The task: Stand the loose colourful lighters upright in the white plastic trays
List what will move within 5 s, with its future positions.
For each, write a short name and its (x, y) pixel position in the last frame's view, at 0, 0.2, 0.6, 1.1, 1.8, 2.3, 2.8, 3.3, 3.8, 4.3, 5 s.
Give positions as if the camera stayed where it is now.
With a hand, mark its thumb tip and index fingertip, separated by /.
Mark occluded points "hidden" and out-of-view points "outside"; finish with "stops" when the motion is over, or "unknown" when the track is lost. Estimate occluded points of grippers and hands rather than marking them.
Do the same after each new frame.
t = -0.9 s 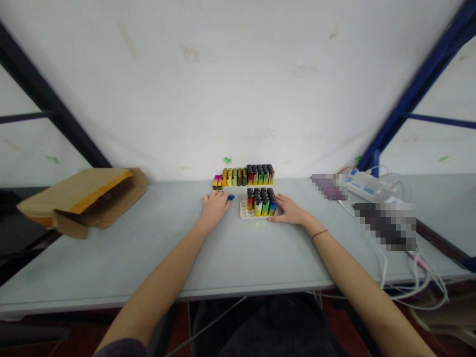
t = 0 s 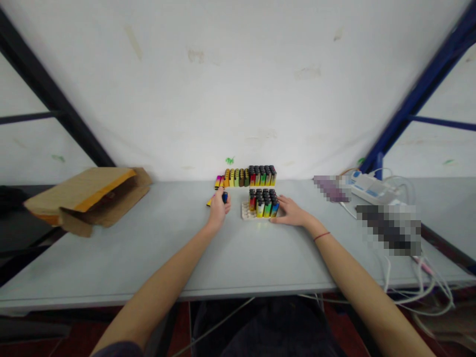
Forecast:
blue and yellow lighter: (225, 198) (219, 197) (220, 198) (220, 198) (226, 195) (249, 204) stops
left hand: (222, 183)/(225, 199) (216, 186)/(219, 199) (217, 186)/(220, 200) (217, 186)/(220, 200) (227, 188)/(228, 193) (251, 205)/(251, 201) (244, 199)/(248, 196) (231, 199)/(227, 199) (225, 183)/(230, 194) (222, 182)/(228, 191) (222, 186)/(225, 201)

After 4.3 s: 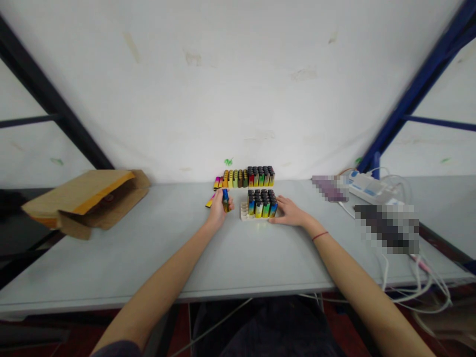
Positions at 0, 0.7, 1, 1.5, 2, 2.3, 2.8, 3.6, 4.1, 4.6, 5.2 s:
blue and yellow lighter: (225, 199) (224, 201) (223, 200) (224, 200) (242, 199) (248, 206) (251, 209) stops
magenta and yellow lighter: (211, 200) (211, 200) (211, 200) (211, 200) (211, 200) (211, 200) (211, 200) (221, 193) (222, 199) stops
left hand: (221, 183)/(227, 192) (221, 188)/(224, 202) (220, 191)/(224, 201) (222, 192)/(225, 200) (244, 198)/(243, 198) (252, 209)/(253, 205) (249, 208)/(251, 204) (220, 189)/(223, 195) (219, 184)/(222, 203) (220, 188)/(222, 204) (218, 189)/(220, 202)

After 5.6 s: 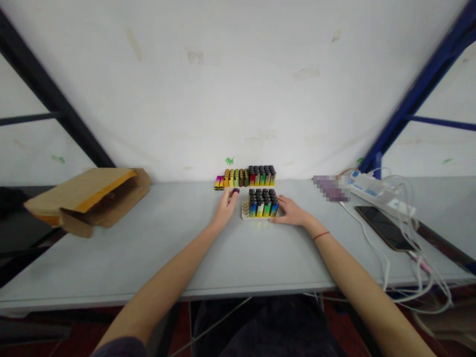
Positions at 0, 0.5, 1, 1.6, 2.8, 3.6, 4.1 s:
magenta and yellow lighter: (235, 193) (241, 197) (244, 198) stops
magenta and yellow lighter: (222, 181) (222, 181) (222, 181) (221, 181) (217, 186) (225, 196) hidden
left hand: (237, 191)/(236, 192) (241, 194)/(241, 191) (243, 198)/(243, 189) (221, 186)/(224, 182) (221, 193)/(220, 190) (225, 198)/(225, 199) unknown

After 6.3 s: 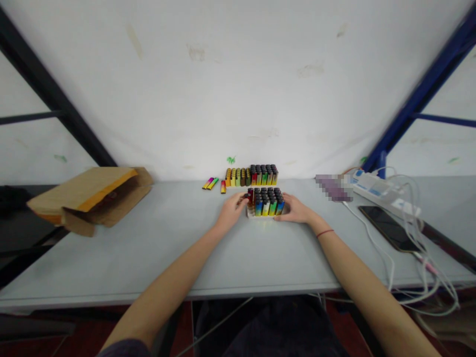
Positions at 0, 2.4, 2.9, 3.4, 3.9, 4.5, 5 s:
red and yellow lighter: (223, 186) (224, 202) (225, 201) (222, 202) (242, 196) (248, 200) (249, 201)
left hand: (248, 200)/(248, 196) (222, 195)/(224, 204) (221, 192)/(227, 202) (219, 193)/(223, 204) (245, 196)/(244, 195) (249, 201)/(248, 194) (248, 203)/(249, 194)

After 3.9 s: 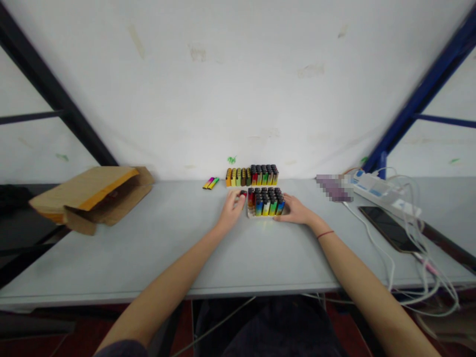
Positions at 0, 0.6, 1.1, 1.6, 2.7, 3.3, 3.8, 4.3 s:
red and yellow lighter: (242, 195) (248, 200) (250, 200) stops
green and yellow lighter: (214, 183) (214, 183) (214, 183) (214, 183) (237, 186) (236, 199) (231, 198) (231, 198)
left hand: (245, 195)/(244, 195) (250, 201)/(249, 194) (249, 202)/(250, 194) (236, 193)/(239, 184) (242, 188)/(240, 190) (236, 188)/(236, 201) (229, 187)/(232, 201) (228, 187)/(232, 199)

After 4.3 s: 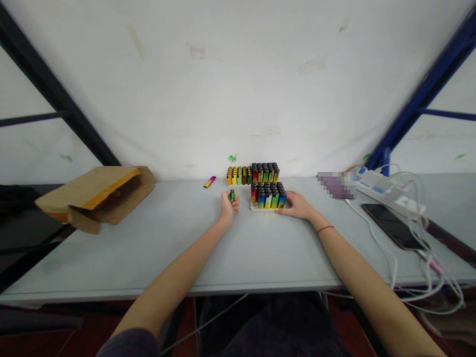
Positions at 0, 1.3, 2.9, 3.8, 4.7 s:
green and yellow lighter: (232, 196) (255, 194) stops
magenta and yellow lighter: (210, 181) (210, 181) hidden (233, 196) (234, 197)
left hand: (229, 186)/(233, 197) (244, 192)/(247, 186) unknown

